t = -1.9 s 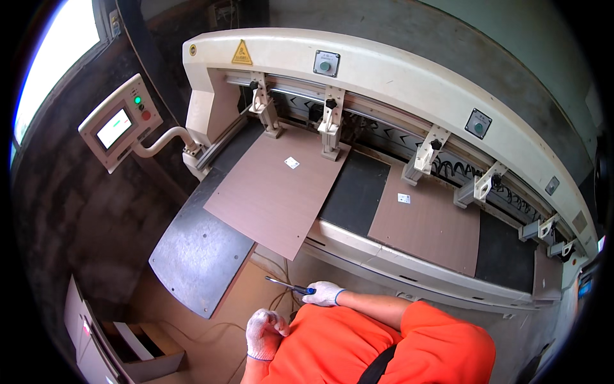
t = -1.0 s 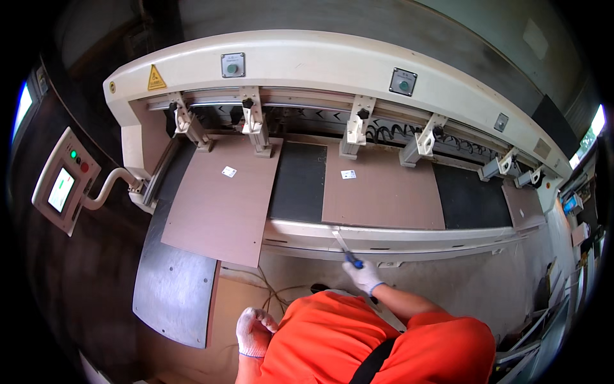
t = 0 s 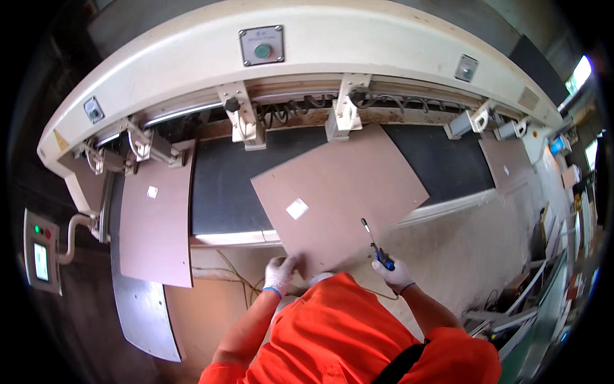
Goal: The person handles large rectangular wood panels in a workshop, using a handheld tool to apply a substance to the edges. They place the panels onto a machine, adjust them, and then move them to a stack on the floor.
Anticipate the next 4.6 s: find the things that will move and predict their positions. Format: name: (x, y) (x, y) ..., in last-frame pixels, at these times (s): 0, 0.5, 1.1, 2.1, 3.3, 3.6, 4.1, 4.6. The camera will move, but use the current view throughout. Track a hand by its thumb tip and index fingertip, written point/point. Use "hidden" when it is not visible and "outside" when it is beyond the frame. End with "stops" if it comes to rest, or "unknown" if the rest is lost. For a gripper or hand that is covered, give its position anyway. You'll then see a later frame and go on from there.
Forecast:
blue air blow gun with metal nozzle: (381, 254) (395, 270) (407, 287) (368, 206) (449, 167) (393, 221) (355, 246) (293, 256)
pinkish-brown wood panel with label: (153, 216) (153, 216) (153, 216) (153, 216) (153, 216) (153, 216) (153, 216) (156, 230)
pinkish-brown wood panel with label: (338, 197) (363, 219) (374, 234) (321, 177) stops
left hand: (293, 253)/(291, 255) (321, 258)/(321, 256) (327, 287)/(328, 281) (299, 231)/(287, 208) (323, 225)/(312, 196) (323, 225)/(313, 199) (215, 257)/(198, 263) (165, 300)/(167, 294)
right hand: (374, 264)/(377, 265) (390, 281)/(392, 288) (400, 296)/(398, 302) (360, 210)/(362, 212) (439, 166)/(437, 170) (390, 230)/(393, 237) (355, 258)/(363, 259) (292, 270)/(310, 269)

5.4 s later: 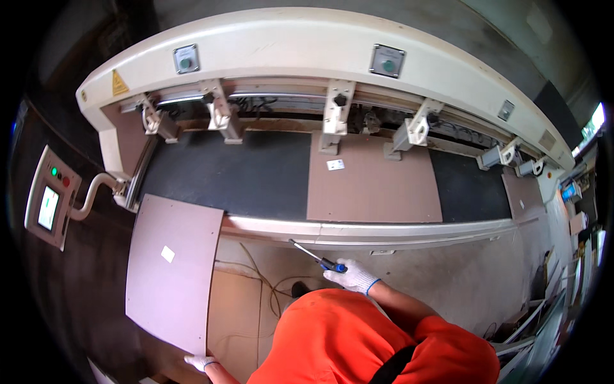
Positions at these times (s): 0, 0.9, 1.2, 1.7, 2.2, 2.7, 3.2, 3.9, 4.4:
blue air blow gun with metal nozzle: (327, 264) (414, 276) (412, 276) (429, 273) (423, 282) (426, 280) (414, 279) stops
pinkish-brown wood panel with label: (173, 274) (187, 278) stops
left hand: (185, 352)/(191, 344) (344, 224)/(330, 211) (344, 224)/(330, 215) (345, 223)/(330, 215) (345, 224)/(330, 214) (346, 224)/(332, 214) (346, 223)/(332, 214) (342, 219)/(332, 213) (310, 210)/(299, 200)
right hand: (325, 274)/(337, 275) (412, 285)/(412, 288) (410, 285)/(410, 288) (421, 277)/(418, 282) (418, 287)/(419, 291) (421, 286)/(419, 291) (411, 285)/(413, 287) stops

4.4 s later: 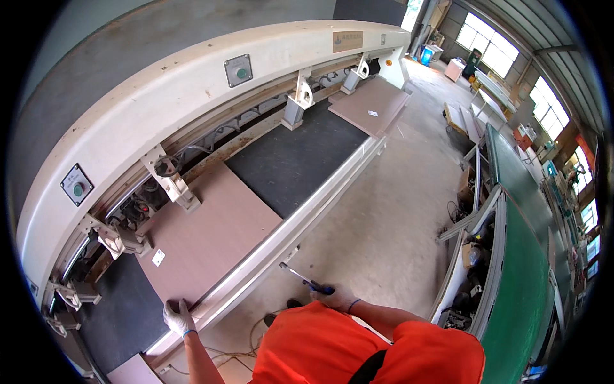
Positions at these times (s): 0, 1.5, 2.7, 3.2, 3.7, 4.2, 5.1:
blue air blow gun with metal nozzle: (314, 285) (285, 218) (127, 344) (112, 326) hidden hidden hidden
pinkish-brown wood panel with label: (132, 372) (132, 372) (132, 372) hidden outside outside (451, 204)
pinkish-brown wood panel with label: (203, 235) (225, 284) outside outside outside outside (414, 233)
left hand: (180, 304)/(168, 303) (229, 366)/(232, 362) outside outside outside (344, 379)/(338, 365) (363, 177)/(361, 191)
right hand: (313, 294)/(319, 293) (286, 220)/(288, 223) (135, 349)/(138, 345) (126, 345)/(108, 330) (124, 368)/(119, 353) outside (447, 297)/(437, 299)

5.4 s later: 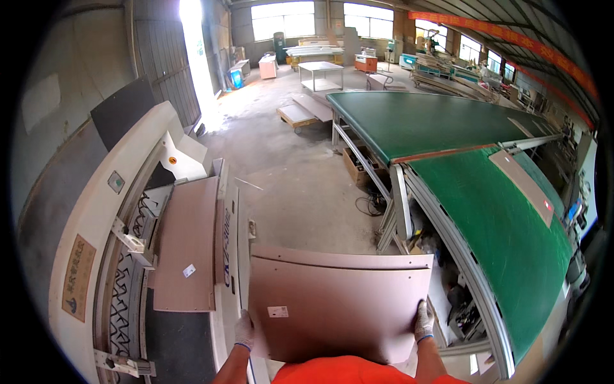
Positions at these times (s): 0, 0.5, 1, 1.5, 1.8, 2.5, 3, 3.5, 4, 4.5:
pinkish-brown wood panel with label: (341, 260) (303, 179) (290, 138) (272, 118) (274, 109) (275, 98) (291, 107) (299, 118) (303, 122) (305, 122)
pinkish-brown wood panel with label: (336, 309) (312, 224) (291, 176) (272, 144) (271, 131) (270, 112) (278, 115) (285, 123) (288, 127) (289, 126)
left hand: (243, 310)/(252, 320) (243, 229)/(244, 237) (236, 176)/(241, 181) (231, 141)/(236, 146) (236, 123)/(238, 129) (246, 103)/(245, 106) (267, 99)/(263, 102) (278, 110)/(274, 112) (277, 114)/(274, 117) (272, 118)/(269, 119)
right hand: (422, 301)/(415, 303) (380, 199)/(376, 208) (339, 151)/(339, 162) (307, 123)/(309, 132) (302, 114)/(304, 122) (292, 101)/(294, 107) (294, 109)/(294, 115) (296, 119)/(294, 123) (289, 125)/(288, 130) (282, 123)/(282, 129)

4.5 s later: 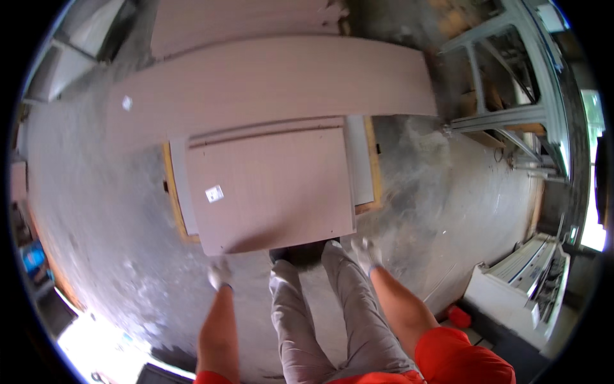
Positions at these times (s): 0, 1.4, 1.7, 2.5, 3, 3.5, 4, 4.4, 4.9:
bunch of long pinkish-brown wood panels: (541, 293) (541, 293) (541, 293) (541, 293) (541, 293) (542, 289) (545, 280) (551, 272) (571, 236)
left hand: (228, 252)/(221, 259) (468, 235)/(460, 233) (510, 215)/(505, 215) (526, 207)/(524, 202) (546, 257)/(544, 256) (543, 275)/(540, 272) (543, 264)/(539, 265) (548, 251)/(544, 253) (556, 233)/(556, 231)
right hand: (358, 242)/(368, 241) (485, 316)/(476, 317) (469, 314)/(465, 317) (541, 289)/(538, 290) (532, 304)/(527, 312) (534, 301)/(528, 308) (536, 297)/(530, 303) (546, 287)/(541, 292) (570, 242)/(568, 242)

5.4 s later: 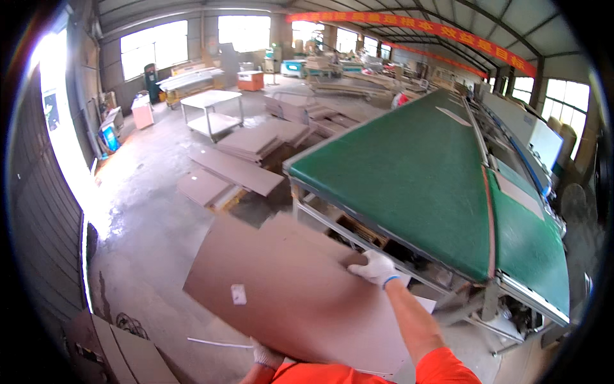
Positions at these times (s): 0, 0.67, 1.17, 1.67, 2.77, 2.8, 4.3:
bunch of long pinkish-brown wood panels: (297, 296) (177, 223) (159, 187) (170, 173) (193, 180) (193, 179) (142, 151)
left hand: (255, 328)/(273, 319) (161, 269)/(175, 266) (147, 214)/(156, 214) (154, 189)/(159, 188) (187, 195)/(188, 199) (187, 195)/(188, 199) (138, 161)/(139, 161)
right hand: (350, 269)/(361, 262) (194, 197)/(204, 193) (182, 172)/(190, 174) (194, 171)/(205, 175) (209, 182)/(217, 178) (208, 182)/(216, 178) (172, 156)/(176, 159)

